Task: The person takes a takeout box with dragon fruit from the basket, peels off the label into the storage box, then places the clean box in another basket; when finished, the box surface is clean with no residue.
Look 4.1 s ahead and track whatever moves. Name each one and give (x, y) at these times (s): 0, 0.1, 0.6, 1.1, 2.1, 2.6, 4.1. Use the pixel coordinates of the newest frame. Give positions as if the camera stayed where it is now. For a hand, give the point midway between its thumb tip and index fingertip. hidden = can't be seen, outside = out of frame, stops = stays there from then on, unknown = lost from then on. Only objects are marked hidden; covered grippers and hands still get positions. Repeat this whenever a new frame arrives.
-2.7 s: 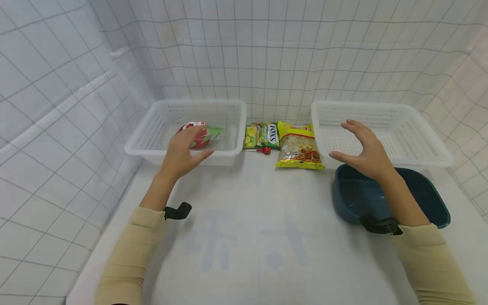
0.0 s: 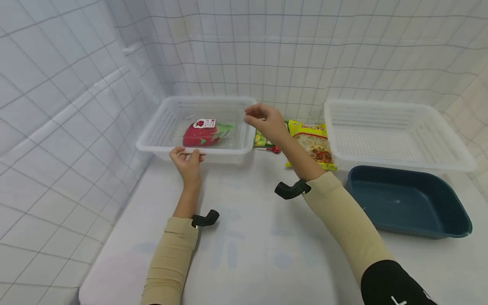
clear takeout box with dragon fruit: (213, 130) (213, 130) (213, 130) (213, 130) (207, 131) (208, 131) (219, 108)
white and red fruit label sticker: (204, 124) (204, 124) (204, 124) (204, 124) (196, 123) (198, 123) (214, 99)
right hand: (238, 115) (235, 112) (226, 115) (221, 127) (218, 124) (220, 122) (243, 106)

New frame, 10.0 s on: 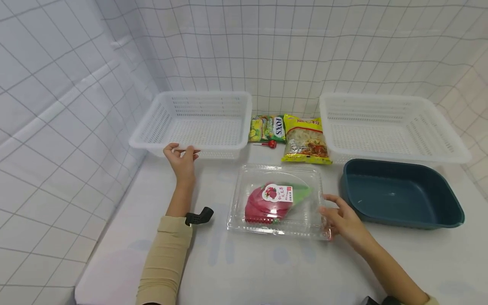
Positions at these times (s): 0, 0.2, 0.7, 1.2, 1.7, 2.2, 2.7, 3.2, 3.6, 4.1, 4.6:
left hand: (176, 145) (178, 145) (184, 150) (209, 165) (226, 181) (232, 190) stops
right hand: (312, 202) (312, 204) (313, 195) (296, 187) (285, 189) (284, 190) (284, 190) (284, 191) (283, 189) stops

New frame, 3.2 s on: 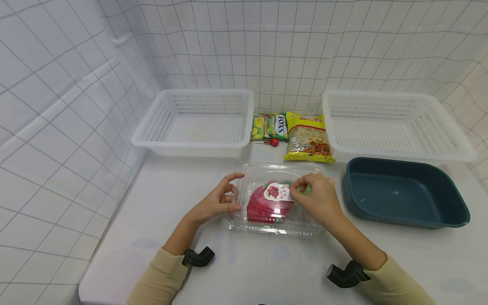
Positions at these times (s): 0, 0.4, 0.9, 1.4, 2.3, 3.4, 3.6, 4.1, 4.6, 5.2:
white and red fruit label sticker: (279, 192) (279, 192) (279, 192) (280, 191) (296, 179) (354, 175) (364, 176) (364, 190) (366, 199) (365, 201)
right hand: (286, 190) (285, 188) (283, 187) (284, 185) (302, 173) (361, 169) (371, 170) (365, 182) (366, 191) (366, 187)

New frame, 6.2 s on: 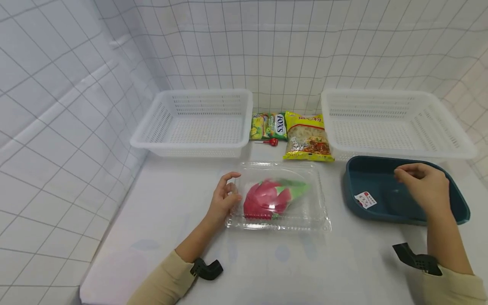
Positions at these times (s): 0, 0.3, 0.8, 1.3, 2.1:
clear takeout box with dragon fruit: (278, 196) (281, 191) (287, 175) (294, 159) (314, 135)
left hand: (233, 186) (232, 180) (237, 163) (243, 147) (260, 121)
right hand: (388, 170) (391, 166) (404, 158) (409, 151) (406, 150)

